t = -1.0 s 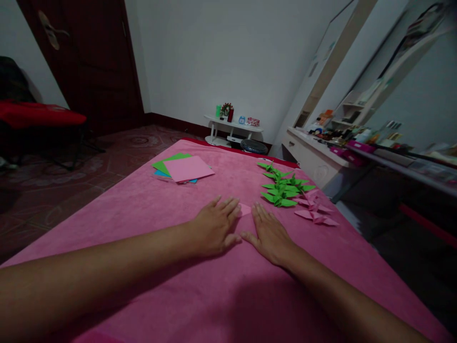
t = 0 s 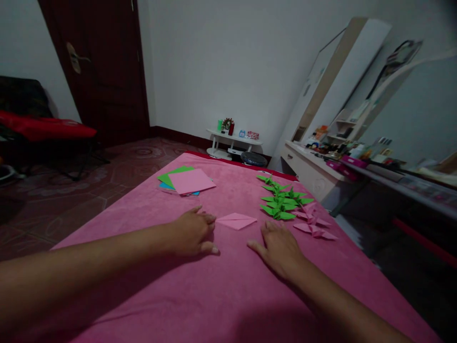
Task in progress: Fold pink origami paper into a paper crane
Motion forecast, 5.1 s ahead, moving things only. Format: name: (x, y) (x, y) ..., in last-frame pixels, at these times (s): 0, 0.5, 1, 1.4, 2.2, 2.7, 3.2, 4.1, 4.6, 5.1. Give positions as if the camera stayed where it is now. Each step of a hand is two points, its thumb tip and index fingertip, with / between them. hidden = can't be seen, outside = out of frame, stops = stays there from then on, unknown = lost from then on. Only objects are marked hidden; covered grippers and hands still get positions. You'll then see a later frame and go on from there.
partly folded pink origami paper: (236, 221) (238, 221) (238, 226) (236, 225) (235, 196) (235, 196) (238, 196) (233, 205) (233, 217) (231, 216)
left hand: (220, 249)/(218, 231) (232, 210)/(226, 214) (238, 216)/(232, 224) (235, 215)/(225, 222) (237, 204)/(232, 213) (236, 202)/(231, 213) (227, 197)/(223, 203) (221, 200)/(213, 212) (228, 222)/(233, 218) (227, 220)/(231, 220)
right hand: (250, 240)/(259, 226) (245, 224)/(245, 218) (239, 217)/(242, 218) (237, 213)/(243, 217) (242, 199)/(242, 204) (246, 199)/(241, 208) (254, 198)/(249, 204) (249, 202)/(247, 213) (239, 225)/(236, 218) (237, 223)/(233, 220)

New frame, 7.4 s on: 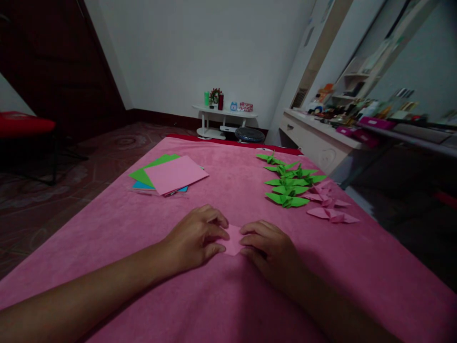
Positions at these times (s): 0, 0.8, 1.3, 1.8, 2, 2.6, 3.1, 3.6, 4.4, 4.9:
left hand: (225, 250)/(231, 240) (234, 254)/(234, 245) (221, 249)/(227, 251) (221, 246)/(222, 253) (222, 245)/(223, 251) (221, 243)/(221, 249) (221, 243)/(220, 247) (221, 244)/(221, 243) (219, 244)/(231, 245) (226, 255)/(228, 251)
right hand: (244, 248)/(241, 247) (241, 243)/(241, 248) (244, 244)/(243, 250) (244, 241)/(245, 248) (244, 241)/(248, 248) (242, 242)/(248, 246) (243, 241)/(247, 245) (246, 241)/(247, 241) (252, 241)/(246, 237) (241, 252)/(238, 245)

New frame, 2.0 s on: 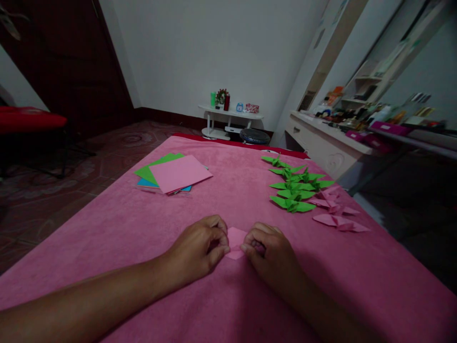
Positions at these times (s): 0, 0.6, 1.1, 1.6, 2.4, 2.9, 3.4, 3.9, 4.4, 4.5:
partly folded pink origami paper: (236, 243) (235, 243) (234, 243) (236, 243) (238, 242) (237, 244) (240, 252) (236, 260) stops
left hand: (224, 248)/(225, 254) (223, 246)/(224, 252) (224, 246)/(223, 250) (223, 246)/(223, 246) (222, 247)/(234, 248) (229, 258)/(230, 254) (234, 242)/(235, 249) (233, 247)/(228, 250) (228, 248)/(231, 251) (228, 248)/(231, 252)
right hand: (247, 245)/(251, 252) (245, 246)/(251, 251) (246, 245)/(250, 249) (249, 246)/(250, 245) (255, 246)/(249, 241) (243, 256)/(241, 249) (251, 244)/(249, 252) (240, 246)/(243, 252) (243, 248)/(236, 252) (244, 248)/(235, 253)

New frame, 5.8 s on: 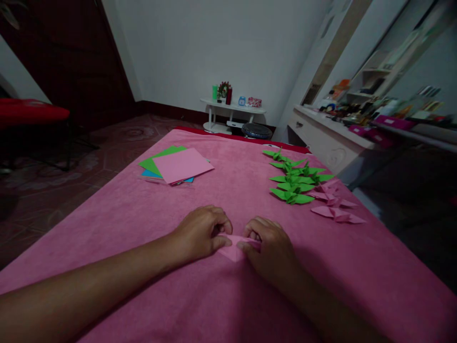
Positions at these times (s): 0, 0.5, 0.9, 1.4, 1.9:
partly folded pink origami paper: (235, 246) (241, 235) (241, 234) (241, 235) (243, 240)
left hand: (231, 241)/(228, 237) (239, 234)/(239, 234) (235, 230)/(233, 235) (237, 234)/(239, 233) (242, 240)/(244, 240)

